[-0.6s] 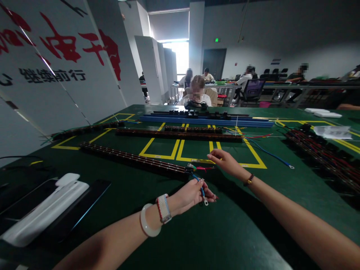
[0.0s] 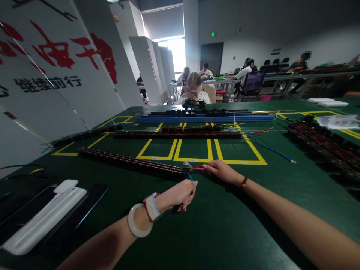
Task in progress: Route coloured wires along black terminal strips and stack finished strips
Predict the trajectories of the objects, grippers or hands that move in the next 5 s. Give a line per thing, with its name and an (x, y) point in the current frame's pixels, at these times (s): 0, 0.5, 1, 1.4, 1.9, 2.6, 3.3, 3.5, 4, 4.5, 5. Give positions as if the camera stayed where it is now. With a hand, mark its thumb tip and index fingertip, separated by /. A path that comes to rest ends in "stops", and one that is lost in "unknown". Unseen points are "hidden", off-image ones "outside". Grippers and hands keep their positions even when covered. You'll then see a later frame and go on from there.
red wire with ring terminal: (200, 169) (199, 170) (200, 168) (199, 169) (198, 170) (197, 177) (195, 177) (195, 177) (197, 177) (198, 167) (199, 170)
yellow wire with ring terminal: (188, 167) (188, 167) (188, 167) (188, 167) (200, 183) hidden hidden hidden (200, 186) stops
blue wire with ring terminal: (191, 178) (190, 180) (195, 188) (195, 186) (198, 189) (192, 180) (198, 188) (198, 190) (193, 182) (195, 187) (198, 189)
left hand: (200, 182)/(192, 200) (196, 192)/(192, 200) (195, 176)/(206, 187) (188, 168)/(206, 182) (202, 178)/(208, 180) (202, 183)/(207, 186) (202, 180)/(205, 183) (202, 181)/(205, 183) (202, 181)/(205, 184) (200, 180)/(203, 188) (202, 181)/(206, 184)
right hand: (203, 167)/(211, 175) (203, 167)/(210, 175) (204, 165)/(209, 174) (203, 166)/(210, 174) (203, 168)/(210, 176) (199, 191)/(206, 189) (208, 190)/(202, 186) (208, 192)/(202, 186) (202, 186)/(208, 189) (204, 167)/(209, 170) (201, 181)/(212, 182)

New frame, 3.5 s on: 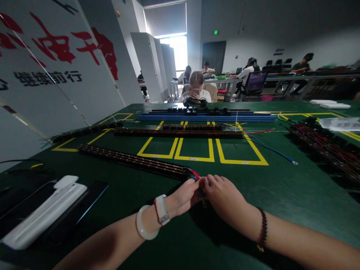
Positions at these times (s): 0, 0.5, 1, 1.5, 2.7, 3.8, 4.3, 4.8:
red wire with ring terminal: (197, 175) (199, 176) (199, 166) (201, 169) hidden (200, 168) hidden hidden
yellow wire with ring terminal: hidden (201, 185) (199, 183) (200, 183) hidden (190, 165) hidden hidden
blue wire with ring terminal: (199, 188) (195, 180) (197, 186) (200, 187) (195, 179) (193, 180) (195, 182) hidden
left hand: (204, 180)/(206, 182) (203, 180)/(206, 183) (202, 178)/(205, 187) (203, 180)/(207, 183) (201, 180)/(204, 186) (201, 183)/(198, 193) (203, 187)/(206, 194) (200, 195)/(203, 194)
right hand: (209, 190)/(204, 185) (203, 184)/(210, 188) (206, 166)/(211, 169) (203, 179)/(214, 181) (173, 159)/(178, 161) (203, 167)/(204, 174) (192, 173)/(187, 168) (176, 175)/(187, 166)

